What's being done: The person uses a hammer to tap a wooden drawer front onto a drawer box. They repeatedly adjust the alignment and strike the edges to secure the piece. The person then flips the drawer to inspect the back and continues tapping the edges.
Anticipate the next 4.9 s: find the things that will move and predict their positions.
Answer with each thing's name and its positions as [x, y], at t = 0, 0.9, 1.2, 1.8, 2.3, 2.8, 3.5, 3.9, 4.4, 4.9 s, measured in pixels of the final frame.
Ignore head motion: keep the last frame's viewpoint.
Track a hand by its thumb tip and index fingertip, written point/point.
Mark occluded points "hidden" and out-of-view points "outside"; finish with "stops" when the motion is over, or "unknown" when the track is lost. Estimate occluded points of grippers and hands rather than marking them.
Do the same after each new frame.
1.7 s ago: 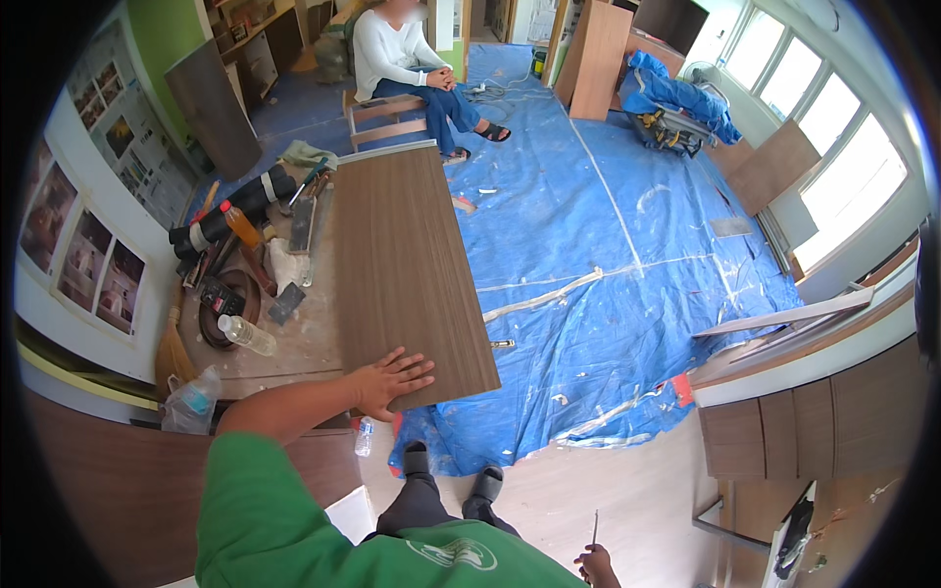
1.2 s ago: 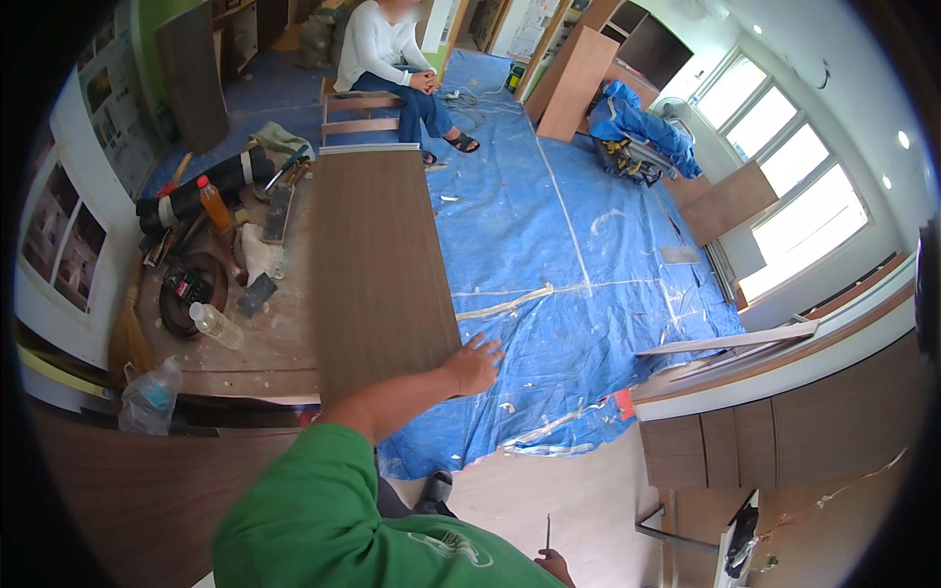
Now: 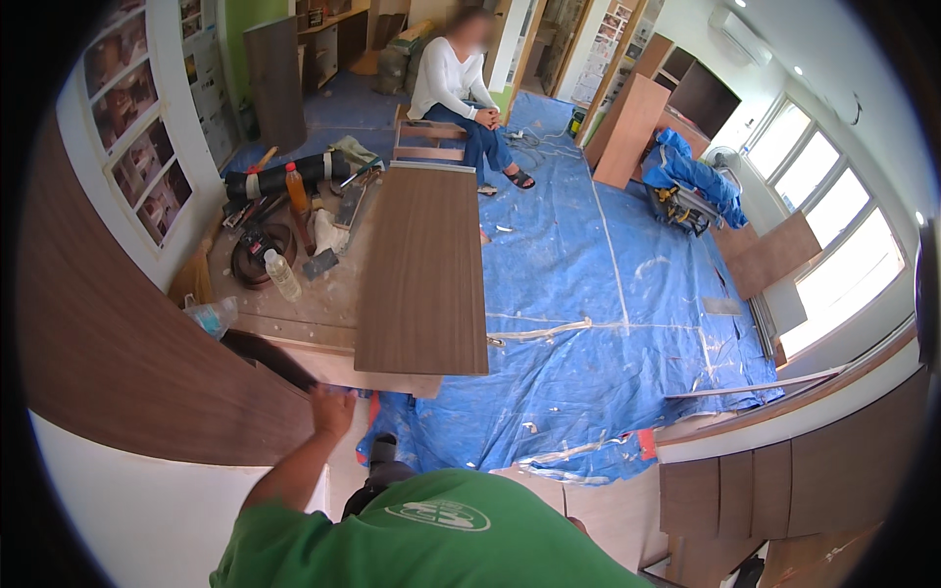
metal file with black handle: [566, 507] [560, 534] [563, 537] hidden hidden hidden [547, 530] [545, 532] [539, 539] [540, 529]
left hand: [352, 397]/[345, 395] [482, 475]/[480, 487] [553, 481]/[577, 490] outside outside outside outside outside [401, 429]/[400, 424] [328, 430]/[328, 426]
right hand: [552, 528]/[553, 523] [543, 549]/[541, 549] [552, 546]/[552, 544] [542, 542]/[544, 537] [549, 553]/[550, 551] [536, 544]/[538, 540] [535, 538]/[536, 534] [533, 538]/[534, 536] [532, 540]/[530, 550] [524, 536]/[528, 538]

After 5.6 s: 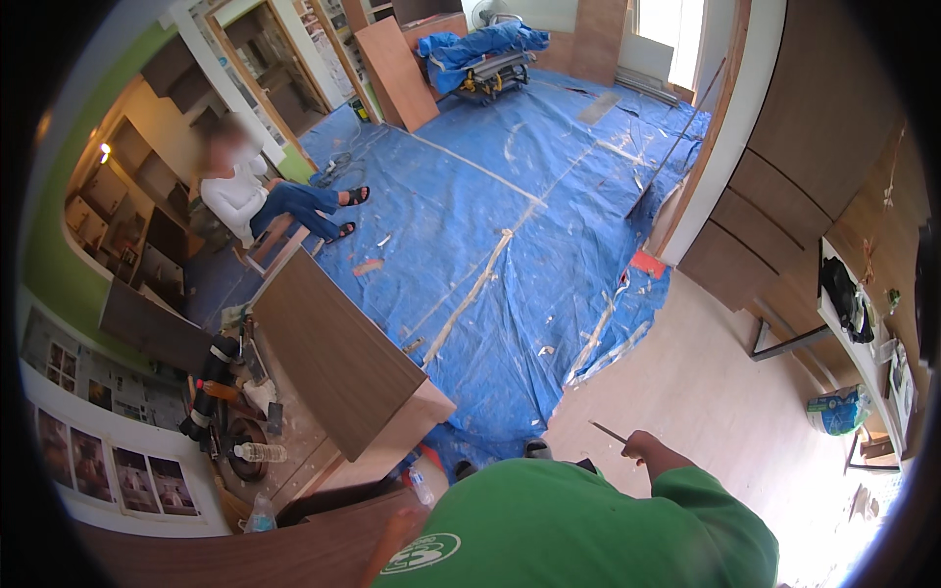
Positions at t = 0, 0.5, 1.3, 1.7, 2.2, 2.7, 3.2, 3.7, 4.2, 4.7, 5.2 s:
metal file with black handle: [623, 440] [599, 430] [629, 419] [636, 426] stops
left hand: [417, 512]/[419, 513] [424, 510]/[426, 514] [401, 458]/[364, 439] [397, 462]/[357, 448] [415, 446]/[383, 422] [438, 414]/[420, 390] [459, 394]/[434, 368] [456, 399]/[420, 375] [454, 402]/[416, 382] [450, 407]/[411, 388] [447, 410]/[409, 385]
right hand: [619, 455]/[631, 456] [602, 448]/[606, 449] [631, 439]/[628, 437] [635, 443]/[634, 446] [632, 441]/[630, 445] [636, 444]/[635, 448] [637, 440]/[635, 445] [638, 443]/[637, 449] [637, 443]/[635, 442] [636, 442]/[635, 445] [635, 445]/[634, 450]

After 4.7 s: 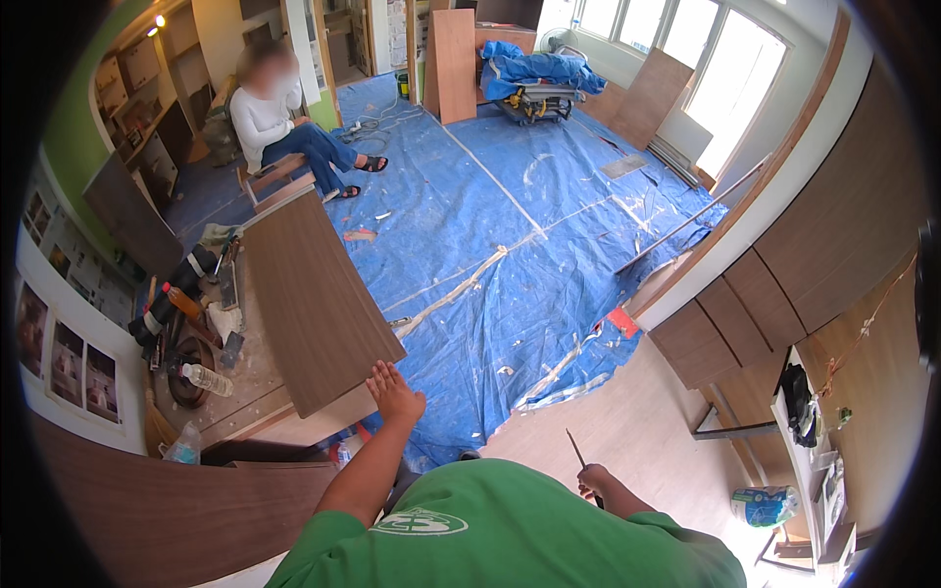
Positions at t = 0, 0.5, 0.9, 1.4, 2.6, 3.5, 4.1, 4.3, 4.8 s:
metal file with black handle: [584, 465] [580, 468] [582, 464] [590, 435] [584, 433] [583, 453] [580, 460] [581, 468] [577, 470]
left hand: [418, 393]/[386, 363] [414, 395]/[384, 360] [413, 396]/[400, 357] [364, 422]/[347, 389] [310, 407]/[297, 406] [306, 412]/[292, 415] [400, 394]/[377, 359] [409, 391]/[391, 355] [406, 393]/[402, 355]
right hand: [578, 478]/[576, 481] [576, 481]/[574, 486] [578, 477]/[575, 481] [604, 466]/[601, 466] [593, 465]/[591, 462] [586, 474]/[581, 470] [576, 476]/[573, 471] [576, 481]/[573, 478] [572, 480]/[569, 481]

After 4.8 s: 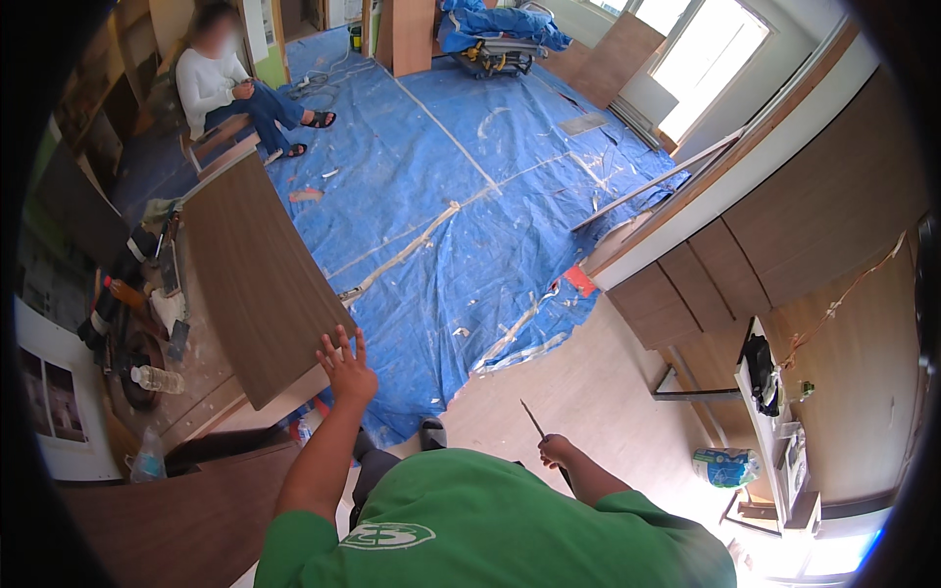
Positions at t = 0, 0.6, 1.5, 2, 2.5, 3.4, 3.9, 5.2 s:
metal file with black handle: [544, 438] [543, 436] [771, 362] hidden hidden [872, 316] [626, 384] [381, 380]
left hand: [362, 370]/[356, 329] [365, 369]/[353, 329] [369, 362]/[356, 322] [373, 369]/[359, 327] [376, 368]/[359, 327] [370, 370]/[360, 328] [372, 414]/[369, 409] unknown
right hand: [539, 448]/[536, 449] [537, 445]/[535, 446] [786, 317]/[786, 316] unknown

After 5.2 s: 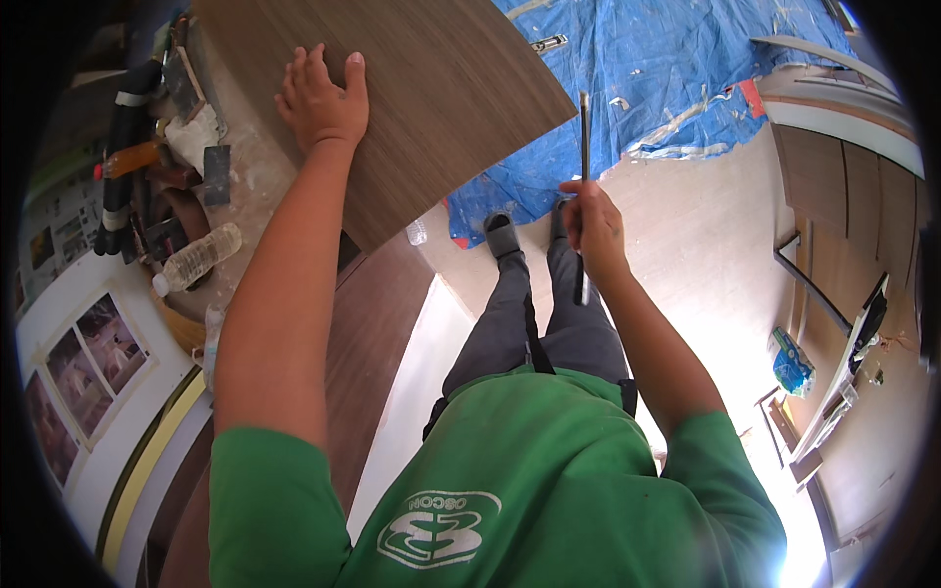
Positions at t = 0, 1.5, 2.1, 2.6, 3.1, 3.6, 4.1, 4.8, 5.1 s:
metal file with black handle: [585, 194] [562, 184] [573, 163] [573, 159] [568, 186] [570, 184] [582, 137] [566, 178] [552, 192]
right hand: [574, 183]/[565, 198] [561, 165]/[557, 199] [573, 138]/[564, 176] [569, 139]/[562, 176] [568, 154]/[562, 190] [567, 156]/[561, 192] [572, 86]/[571, 130] [566, 150]/[555, 183] [557, 158]/[550, 191]

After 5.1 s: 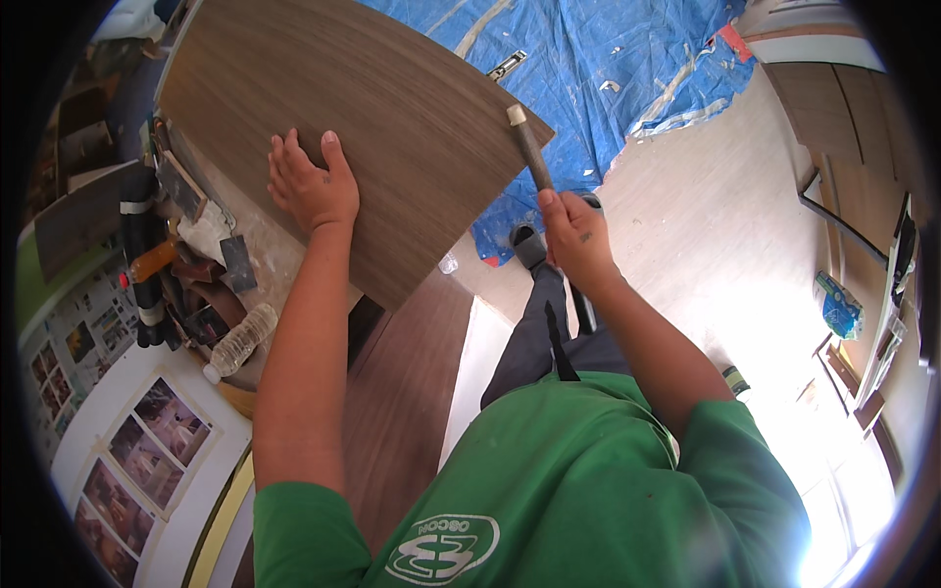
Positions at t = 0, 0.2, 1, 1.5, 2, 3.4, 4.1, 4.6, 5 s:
metal file with black handle: [553, 213] [598, 160] [615, 204] [606, 179] [592, 194] [582, 181] [587, 155] [572, 178] [567, 178]
right hand: [549, 179]/[552, 212] [593, 119]/[582, 153] [590, 163]/[600, 209] [597, 165]/[584, 174] [588, 195]/[567, 164] [558, 180]/[540, 151] [584, 145]/[563, 156] [563, 165]/[552, 180] [562, 165]/[554, 189]

